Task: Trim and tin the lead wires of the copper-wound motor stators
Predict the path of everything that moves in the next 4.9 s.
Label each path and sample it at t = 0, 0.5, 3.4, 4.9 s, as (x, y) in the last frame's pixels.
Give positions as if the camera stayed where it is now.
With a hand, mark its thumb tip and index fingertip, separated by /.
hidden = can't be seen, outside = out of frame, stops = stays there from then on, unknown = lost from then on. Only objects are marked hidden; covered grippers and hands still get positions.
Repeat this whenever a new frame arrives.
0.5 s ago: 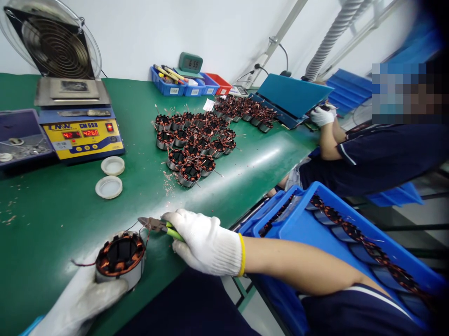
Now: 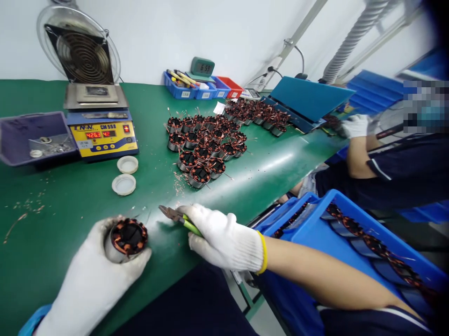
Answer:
copper-wound motor stator: (127, 240) (112, 228) hidden (443, 300)
green-handled wire cutters: (182, 219) (169, 260) (166, 259) (214, 210)
left hand: (142, 240)/(117, 220) (120, 226)/(100, 222) unknown
right hand: (190, 242)/(178, 218) (178, 321)/(165, 266) (164, 291)/(156, 258) (419, 297)/(431, 297)

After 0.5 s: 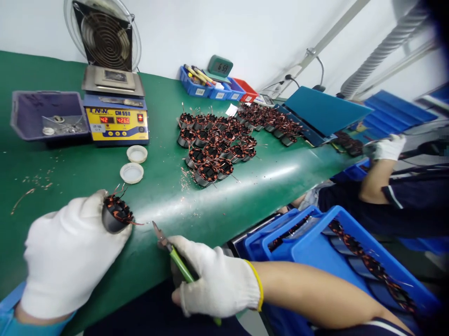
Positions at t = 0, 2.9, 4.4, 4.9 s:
copper-wound motor stator: (116, 214) hidden (437, 325) outside
green-handled wire cutters: (173, 251) (169, 250) (224, 207) (224, 207)
right hand: (175, 311)/(164, 257) (162, 281)/(155, 248) (413, 320)/(425, 321) outside

